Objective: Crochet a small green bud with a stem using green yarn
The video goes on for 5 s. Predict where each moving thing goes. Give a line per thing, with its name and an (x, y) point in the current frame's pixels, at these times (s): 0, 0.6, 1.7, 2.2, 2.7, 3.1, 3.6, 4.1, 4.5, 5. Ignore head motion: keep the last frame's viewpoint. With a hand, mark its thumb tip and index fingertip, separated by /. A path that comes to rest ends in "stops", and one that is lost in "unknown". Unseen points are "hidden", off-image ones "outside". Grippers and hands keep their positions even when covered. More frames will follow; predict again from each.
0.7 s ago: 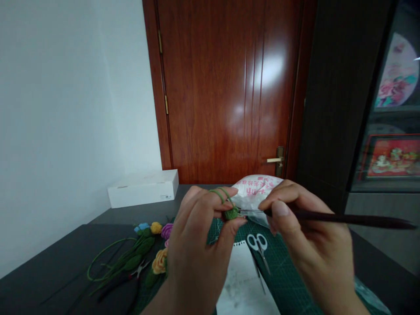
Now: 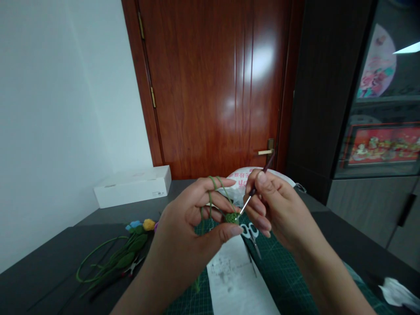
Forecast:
crochet hook with dark brown handle: (256, 186) (262, 195) (268, 182) (293, 193) (295, 226) (276, 209) (264, 202) (264, 202) (271, 203) (298, 214)
small green crocheted bud with yarn: (232, 219) (225, 215) (225, 212) (222, 209) (218, 211) (215, 209) (215, 209) (217, 209) (217, 211) (219, 211)
left hand: (244, 226)/(233, 185) (245, 227)/(220, 178) (238, 221)/(207, 170) (237, 210)/(206, 170) (229, 211)/(203, 176) (227, 208)/(200, 182) (230, 209)/(201, 179) (230, 209)/(208, 194) (228, 211)/(209, 205) (229, 211)/(216, 187)
right hand: (255, 171)/(252, 193) (240, 199)/(244, 198) (265, 183)/(261, 187) (265, 200)/(263, 199) (256, 222)/(255, 216) (251, 202)/(255, 204) (247, 196)/(252, 208) (252, 192)/(255, 207) (257, 191)/(257, 209) (265, 196)/(263, 213)

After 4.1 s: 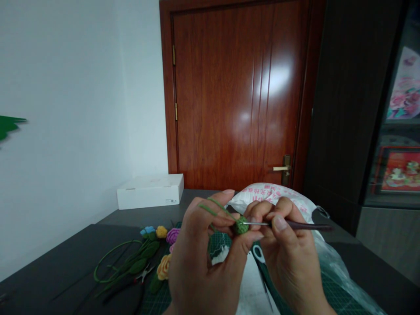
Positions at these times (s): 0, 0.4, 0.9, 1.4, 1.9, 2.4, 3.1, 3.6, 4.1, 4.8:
crochet hook with dark brown handle: (286, 225) (295, 227) (323, 243) (317, 217) (280, 205) (285, 211) (291, 205) (329, 241) (312, 239) (289, 213)
small green crocheted bud with yarn: (241, 226) (240, 227) (242, 229) (249, 232) (256, 237) (250, 234) (247, 232) (240, 227) stops
left hand: (252, 228)/(234, 211) (249, 229)/(234, 221) (251, 230)/(241, 206) (256, 238)/(245, 201) (267, 244)/(253, 203) (266, 250)/(240, 191) (265, 247)/(236, 192) (249, 228)/(230, 196) (250, 228)/(230, 209) (251, 232)/(234, 193)
right hand: (274, 214)/(277, 229) (280, 214)/(280, 231) (288, 219)/(286, 236) (280, 211)/(279, 221) (272, 192)/(268, 219) (264, 215)/(264, 212) (282, 206)/(278, 211) (280, 232)/(275, 232) (278, 233)/(278, 231) (279, 214)/(276, 219)

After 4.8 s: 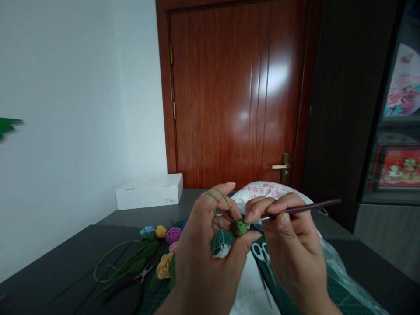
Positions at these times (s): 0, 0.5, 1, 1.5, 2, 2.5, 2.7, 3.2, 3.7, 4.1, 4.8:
crochet hook with dark brown handle: (289, 211) (313, 233) (284, 211) (285, 209) (318, 221) (323, 229) (329, 238) (318, 236) (304, 227) (311, 212) (273, 207)
small green crocheted bud with yarn: (240, 228) (237, 228) (239, 228) (243, 225) (244, 225) (245, 228) (244, 227) (244, 227) (245, 227) (254, 236) (261, 239)
left hand: (251, 230)/(234, 192) (237, 227)/(234, 217) (253, 232)/(236, 197) (253, 230)/(237, 191) (255, 229)/(238, 192) (259, 234)/(238, 191) (258, 234)/(238, 190) (262, 235)/(235, 190) (258, 234)/(231, 188) (265, 235)/(246, 196) (266, 240)/(261, 203)
right hand: (279, 212)/(276, 217) (272, 231)/(272, 229) (272, 211)/(268, 218) (280, 205)/(275, 215) (289, 216)/(285, 221) (283, 224)/(285, 228) (279, 229)/(284, 231) (279, 231)/(284, 229) (281, 224)/(283, 228) (289, 208)/(286, 225) (265, 191)/(271, 222)

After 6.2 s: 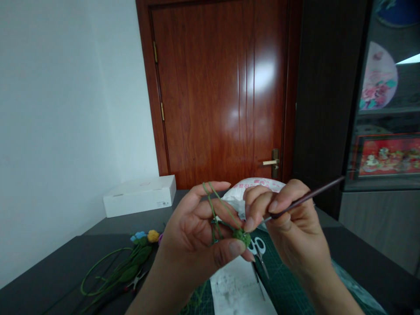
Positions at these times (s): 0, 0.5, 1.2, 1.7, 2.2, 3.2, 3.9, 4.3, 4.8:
crochet hook with dark brown handle: (293, 205) (322, 234) (310, 240) (288, 214) (293, 215) (278, 212) (295, 221) (272, 216) (288, 220)
small green crocheted bud with yarn: (242, 237) (235, 232) (228, 227) (229, 228) (229, 229) (226, 226) (224, 223) (227, 226) (225, 223)
left hand: (250, 247)/(229, 188) (247, 243)/(222, 187) (242, 237)/(214, 186) (244, 241)/(211, 183) (244, 235)/(212, 184) (241, 229)/(210, 183) (235, 223)/(211, 182) (241, 228)/(213, 184) (236, 224)/(211, 186)
right hand: (279, 213)/(279, 216) (279, 237)/(278, 236) (267, 232)/(270, 229) (270, 213)/(268, 218) (270, 217)/(269, 220) (257, 210)/(258, 219) (258, 214)/(263, 228) (250, 213)/(255, 224) (260, 213)/(263, 228)

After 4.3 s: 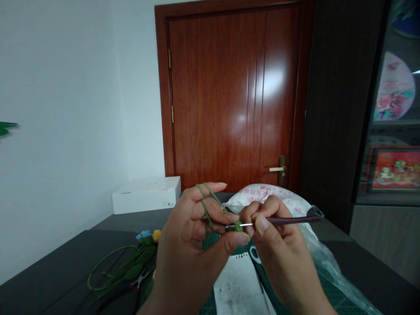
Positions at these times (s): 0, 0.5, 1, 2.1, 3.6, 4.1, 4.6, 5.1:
crochet hook with dark brown handle: (279, 221) (294, 226) (292, 219) (297, 225) (281, 226) (278, 224) (274, 260) (308, 240)
small green crocheted bud with yarn: (236, 227) (233, 225) (234, 227) (235, 228) (239, 225) (238, 223) (243, 219) (238, 223)
left hand: (248, 230)/(223, 187) (244, 226)/(221, 189) (246, 229)/(224, 191) (248, 233)/(222, 190) (248, 231)/(214, 185) (246, 229)/(215, 183) (252, 220)/(209, 172) (243, 219)/(198, 167)
right hand: (258, 217)/(262, 229) (267, 218)/(270, 232) (275, 211)/(271, 234) (280, 223)/(269, 227) (272, 226)/(271, 226) (268, 221)/(262, 223) (254, 241)/(260, 245) (275, 228)/(273, 230)

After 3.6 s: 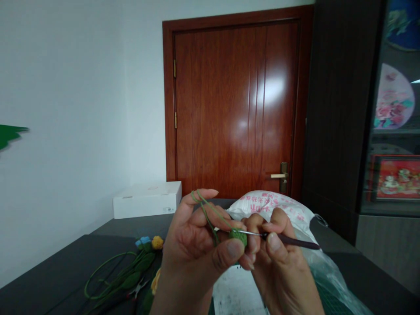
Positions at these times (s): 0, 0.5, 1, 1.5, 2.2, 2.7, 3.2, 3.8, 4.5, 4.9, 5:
crochet hook with dark brown handle: (280, 239) (277, 236) (274, 273) (306, 255) (287, 223) (287, 223) (263, 221) (295, 257) (281, 227) (282, 223) (284, 222)
small green crocheted bud with yarn: (238, 237) (238, 234) (243, 230) (238, 233) (235, 247) (233, 246) (231, 244) (236, 238) (237, 237) (236, 238) (237, 244)
left hand: (247, 243)/(215, 196) (245, 241)/(216, 194) (252, 231)/(210, 181) (243, 230)/(200, 176) (242, 241)/(217, 183) (238, 240)/(217, 182) (234, 235)/(228, 189) (245, 243)/(205, 177) (252, 243)/(194, 174) (247, 245)/(203, 176) (247, 247)/(210, 178)
right hand: (271, 238)/(270, 238) (267, 233)/(262, 235) (254, 253)/(259, 258) (274, 240)/(272, 243) (274, 221)/(265, 230) (272, 221)/(264, 228) (262, 212)/(257, 227) (258, 244)/(260, 245) (271, 212)/(268, 235) (269, 209)/(271, 235) (271, 209)/(273, 234)

